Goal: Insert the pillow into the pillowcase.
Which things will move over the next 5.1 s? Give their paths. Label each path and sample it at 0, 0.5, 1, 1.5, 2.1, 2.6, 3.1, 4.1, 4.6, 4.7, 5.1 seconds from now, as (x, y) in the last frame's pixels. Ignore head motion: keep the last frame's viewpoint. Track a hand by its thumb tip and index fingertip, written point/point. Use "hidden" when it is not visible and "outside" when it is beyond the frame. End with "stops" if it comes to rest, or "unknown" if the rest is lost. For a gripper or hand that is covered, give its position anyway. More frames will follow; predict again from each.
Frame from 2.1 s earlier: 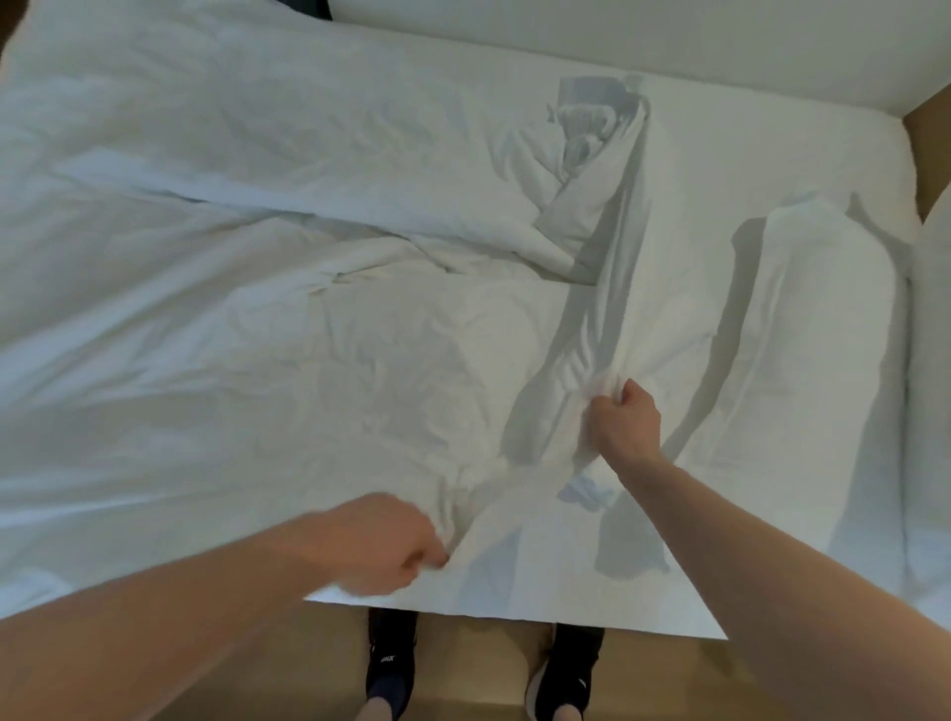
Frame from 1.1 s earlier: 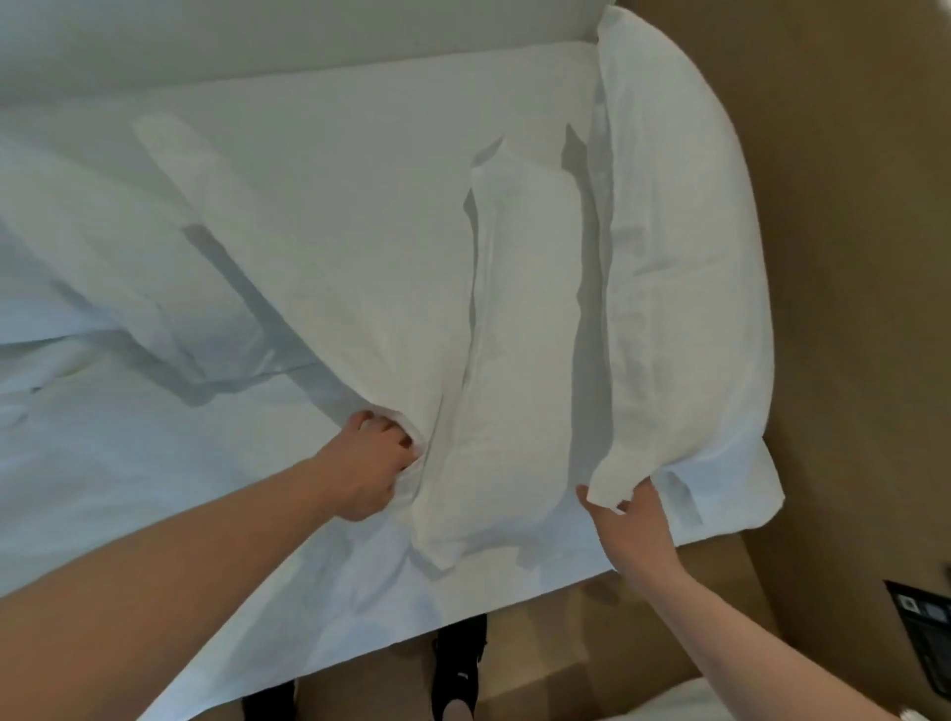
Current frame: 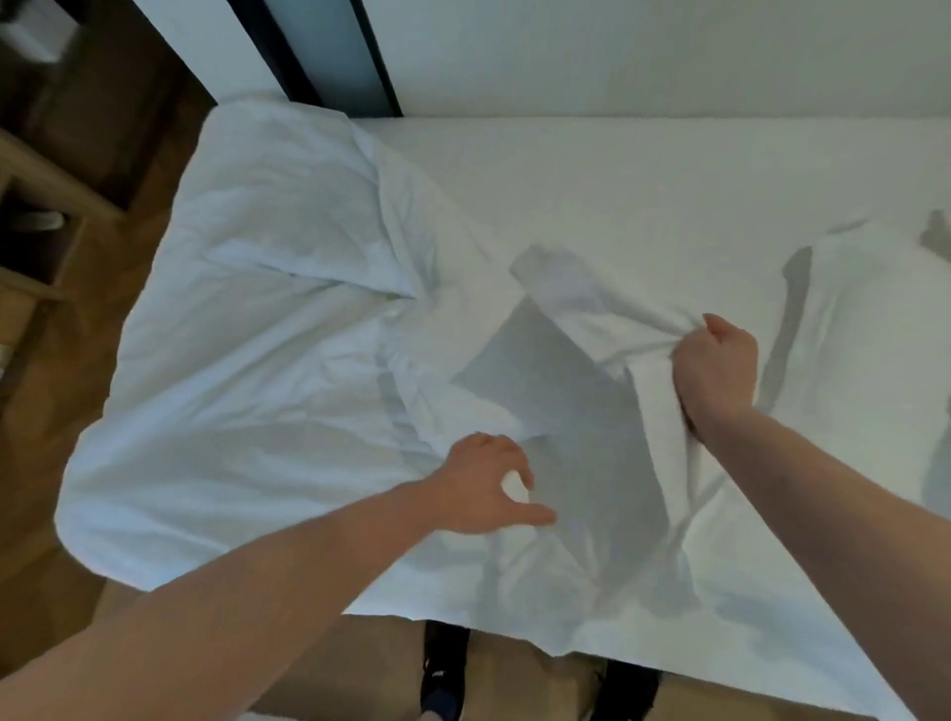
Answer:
white duvet: (357, 387) (382, 393) (400, 369) (442, 354) (720, 288) (590, 333) (525, 305) (815, 157) (602, 231) (602, 231) (598, 303)
left hand: (556, 519)/(532, 480) (472, 410)/(387, 366) (517, 351)/(517, 348) (574, 327)/(565, 330) outside (705, 213)/(710, 208) (640, 208)/(696, 209) outside (688, 303)/(680, 260) (669, 357)/(663, 316) (735, 399)/(731, 366)
right hand: (698, 352)/(681, 355) (780, 451)/(760, 459) (664, 396)/(675, 355) (716, 450)/(809, 420) (887, 579)/(891, 582) (841, 387)/(936, 359) (633, 242)/(627, 236) outside (841, 339)/(909, 309) (830, 400)/(911, 378) (837, 460)/(841, 436)

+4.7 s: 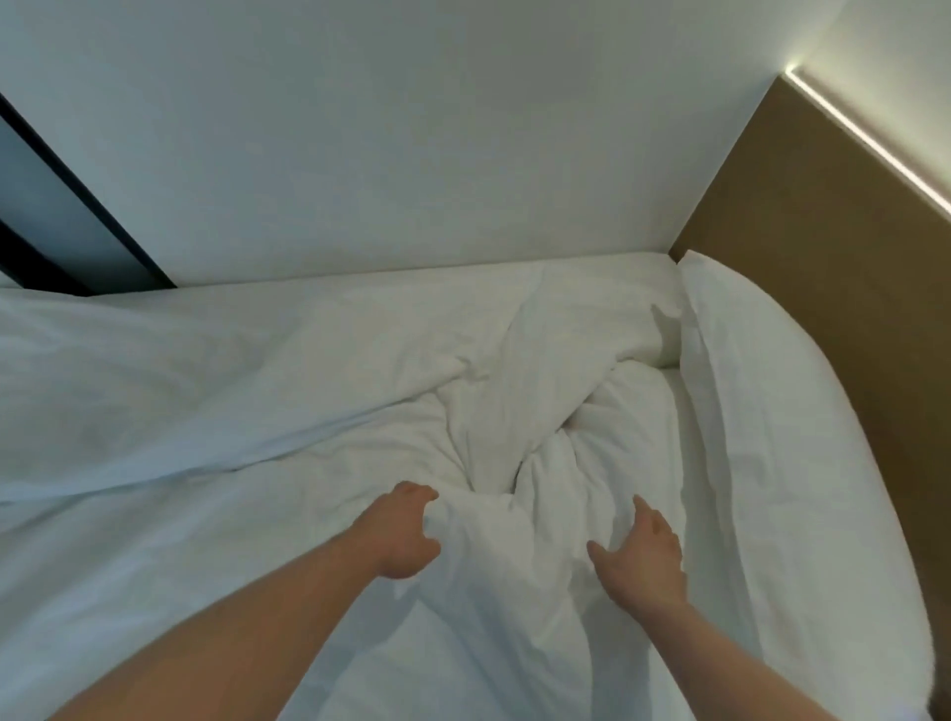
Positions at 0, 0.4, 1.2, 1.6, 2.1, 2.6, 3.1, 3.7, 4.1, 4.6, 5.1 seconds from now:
white duvet: (297, 476) (347, 504) (411, 475) (411, 475) (411, 475) (411, 475) (411, 475) (411, 475) (402, 505) (359, 558) (393, 568)
plump white pillow: (802, 476) (802, 476) (802, 476) (778, 500) (742, 506) (786, 506) (930, 419) (838, 491) (831, 462) (780, 462) (780, 462)
flatter white pillow: (658, 493) (658, 493) (658, 493) (658, 493) (658, 493) outside outside outside outside outside outside
left hand: (437, 540)/(432, 486) (499, 579)/(494, 536) (751, 631)/(720, 644) (752, 616)/(640, 601) (660, 627)/(649, 624) (702, 604)/(679, 568) (876, 570)/(841, 553) (677, 688)/(657, 613) (665, 618)/(674, 629) outside outside
right hand: (590, 541)/(644, 499) (606, 612)/(606, 578) (925, 642)/outside (809, 630)/(837, 645) (856, 681)/(809, 720) (931, 668)/(901, 669) outside outside outside (883, 572)/(823, 572) outside

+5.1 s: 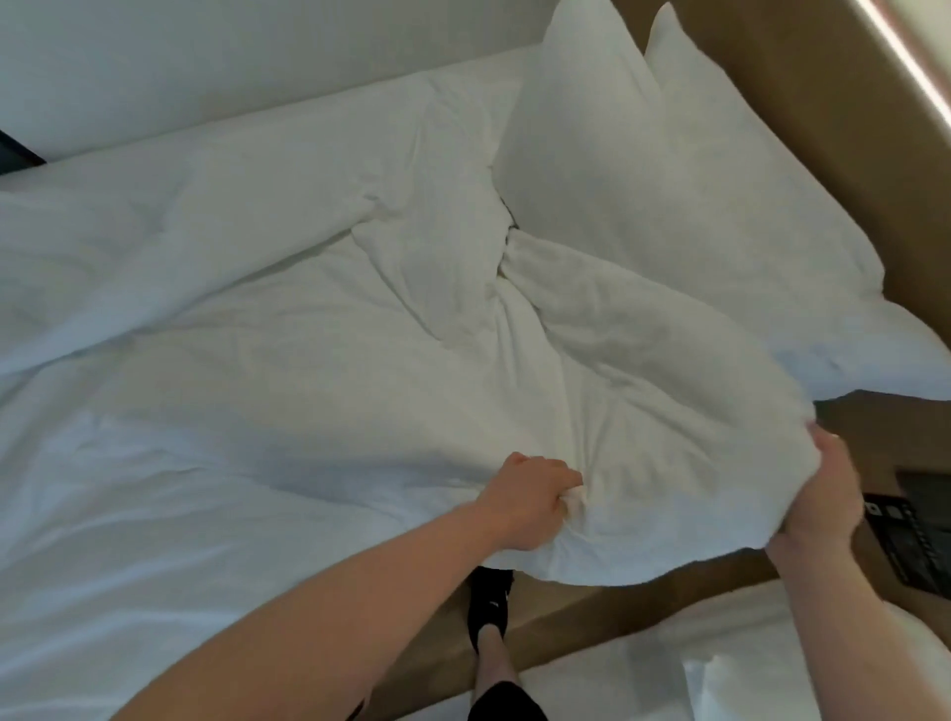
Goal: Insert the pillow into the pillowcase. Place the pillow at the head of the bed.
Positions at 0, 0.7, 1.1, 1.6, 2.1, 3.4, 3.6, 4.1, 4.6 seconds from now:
white duvet: (312, 357) (231, 399) (231, 399) (192, 444) (117, 499) outside outside outside (46, 493)
left hand: (554, 495)/(570, 503) (261, 566)/(264, 550) (168, 682)/(162, 663) (170, 633)/(177, 662) outside outside outside outside outside
right hand: (781, 408)/(760, 421) (432, 490)/(452, 446) (296, 583)/(306, 539) (311, 583)/(310, 566) (219, 709)/(243, 719) outside outside outside outside

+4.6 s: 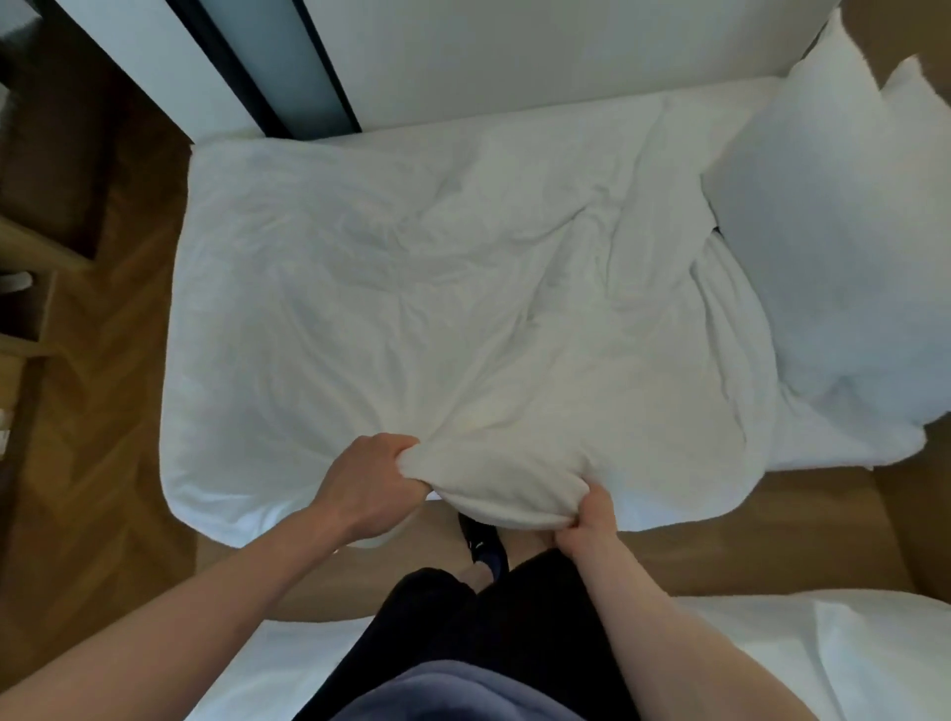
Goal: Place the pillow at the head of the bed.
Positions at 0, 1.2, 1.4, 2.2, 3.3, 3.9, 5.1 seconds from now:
white duvet: (461, 312) (516, 315) (507, 318) (510, 326) (528, 313) (549, 308) (501, 295)
left hand: (422, 480)/(404, 483) (654, 478)/(655, 470) (629, 473)/(631, 468) (812, 431)/(836, 443) (803, 427)/(796, 446) (865, 485)/(852, 486) (862, 405)/(903, 419)
right hand: (568, 478)/(561, 475) (730, 437)/(693, 449) (806, 407)/(777, 402) (866, 489)/(839, 505) outside outside outside

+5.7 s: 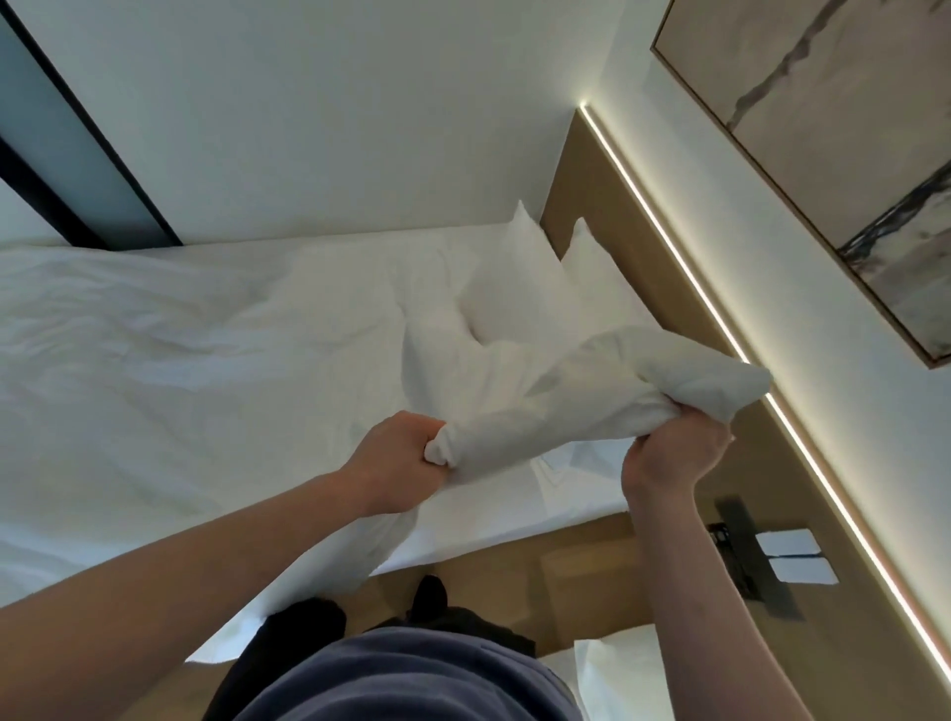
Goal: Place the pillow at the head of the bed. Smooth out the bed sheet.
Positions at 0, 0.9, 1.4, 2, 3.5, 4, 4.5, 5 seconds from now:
white duvet: (238, 387) (139, 413) (119, 372) (227, 338) (259, 419) stops
left hand: (435, 466)/(431, 472) (389, 540)/(345, 490) (227, 463)/(219, 468) (249, 265)/(248, 256) outside outside outside outside
right hand: (681, 399)/(677, 368) (457, 311)/(468, 292) (469, 299)/(485, 279) (451, 239)/(463, 237) (26, 622)/(66, 578) outside outside outside

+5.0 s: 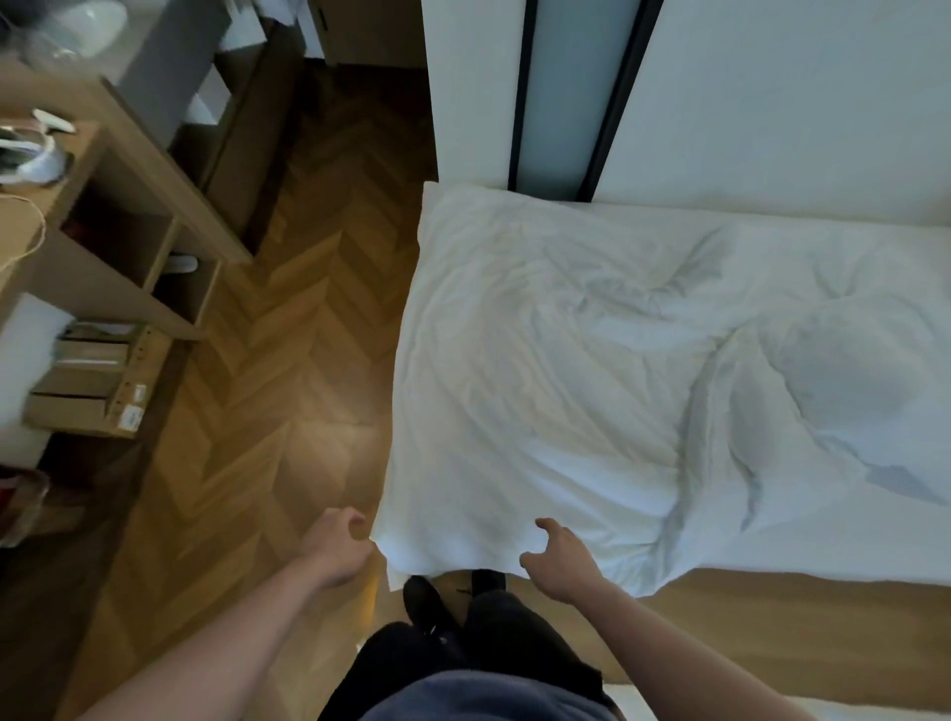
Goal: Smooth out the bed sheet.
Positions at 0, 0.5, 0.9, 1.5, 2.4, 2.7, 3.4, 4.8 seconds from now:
white duvet: (654, 379) (654, 379) (654, 379) (654, 379) (654, 379) (500, 401) (495, 403) (479, 292)
left hand: (372, 535)/(362, 513) (360, 491)/(360, 468) (352, 482)/(360, 462) (420, 445)/(431, 435) (395, 478)/(426, 465) (397, 479)/(428, 466) (369, 513)/(398, 502) (371, 326)/(384, 312)
right hand: (530, 559)/(537, 522) (499, 540)/(515, 507) (470, 531)/(490, 499) (480, 494)/(507, 480) (438, 541)/(432, 571) (445, 532)/(430, 540) (416, 552)/(403, 558) (450, 312)/(464, 316)

